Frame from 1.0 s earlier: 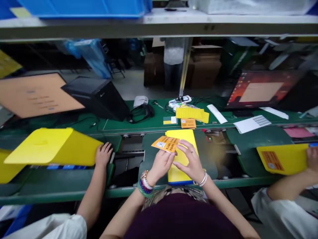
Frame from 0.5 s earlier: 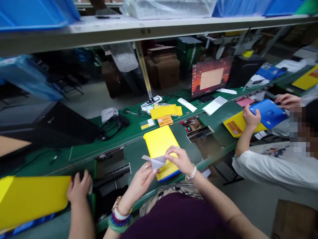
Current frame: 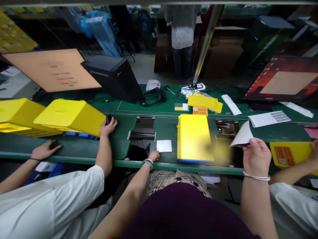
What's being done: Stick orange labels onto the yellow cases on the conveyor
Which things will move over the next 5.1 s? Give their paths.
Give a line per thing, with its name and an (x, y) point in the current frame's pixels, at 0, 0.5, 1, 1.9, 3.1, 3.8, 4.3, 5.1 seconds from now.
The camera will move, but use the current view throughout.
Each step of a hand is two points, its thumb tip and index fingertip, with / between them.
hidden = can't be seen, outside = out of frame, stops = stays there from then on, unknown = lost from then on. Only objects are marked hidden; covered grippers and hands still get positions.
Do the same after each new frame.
orange printed label: (242, 135) (189, 133) (186, 140) (197, 119) (195, 121) stops
left hand: (113, 114)/(119, 116) (169, 141)/(177, 140) (177, 141)/(181, 137) (187, 119)/(185, 121) (185, 122)/(185, 124) stops
right hand: (251, 140)/(252, 140) (189, 146)/(185, 143) (202, 141)/(202, 138) (207, 122)/(207, 125) (204, 124)/(205, 126) stops

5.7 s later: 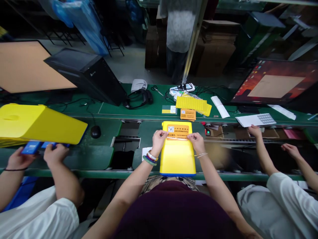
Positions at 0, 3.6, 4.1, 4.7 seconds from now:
orange printed label: hidden (186, 113) (187, 114) (179, 113)
right hand: (187, 135)/(188, 137) (183, 119)/(184, 117) (184, 119)/(184, 117) (186, 116)/(184, 118)

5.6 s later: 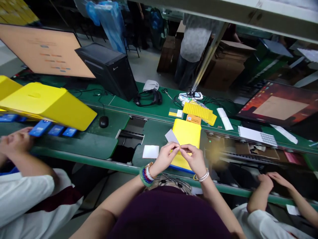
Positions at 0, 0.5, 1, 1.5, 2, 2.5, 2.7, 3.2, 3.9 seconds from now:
orange printed label: (172, 138) (165, 139) (160, 138) (187, 128) (180, 133) (184, 142) (196, 138) (193, 137) (190, 130)
white backing paper: hidden hidden (165, 149) (154, 147) (151, 149) stops
left hand: (179, 148)/(182, 151) (167, 148)/(168, 151) (162, 145)/(163, 147) (146, 150)/(146, 151) (161, 140)/(167, 139) (178, 145)/(180, 142) (175, 139)/(174, 132) (178, 135)/(176, 131) (181, 127)/(180, 130)
right hand: (181, 149)/(179, 149) (171, 148)/(171, 149) (166, 143)/(167, 145) (196, 131)/(196, 132) (179, 147)/(176, 145) (195, 144)/(195, 143) (204, 143)/(204, 143) (202, 141)/(202, 142) (198, 132)/(199, 134)

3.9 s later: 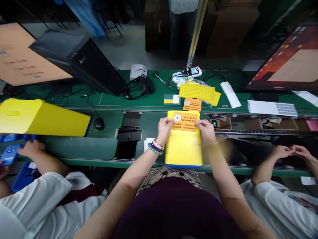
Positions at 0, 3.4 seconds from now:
yellow case with blue base: (184, 139) (179, 150)
white backing paper: (147, 146) (152, 153)
white backing paper: (151, 143) (157, 145)
left hand: (174, 120)/(173, 123) (153, 149)/(151, 144)
right hand: (195, 123)/(196, 124) (174, 165)/(174, 159)

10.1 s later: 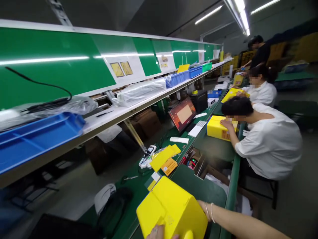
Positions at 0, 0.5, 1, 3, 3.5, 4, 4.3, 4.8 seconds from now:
yellow case with blue base: (171, 211) (178, 212) (180, 219) (173, 208) (173, 208) (186, 216) (188, 219) (188, 219)
tiny sticker: hidden hidden hidden hidden hidden (190, 181) (194, 214) outside
right hand: (187, 205)/(188, 211) (197, 199)/(195, 196) (201, 202)/(198, 195) (171, 149)/(172, 148) unknown

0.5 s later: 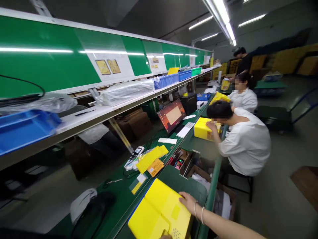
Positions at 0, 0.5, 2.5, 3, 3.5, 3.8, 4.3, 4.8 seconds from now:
yellow case with blue base: (160, 214) (162, 221) (156, 211) (156, 211) (167, 217) stops
tiny sticker: hidden hidden hidden hidden (172, 182) (171, 214) outside hidden
right hand: (179, 199)/(178, 196) (182, 202)/(181, 195) (159, 150)/(160, 149) unknown

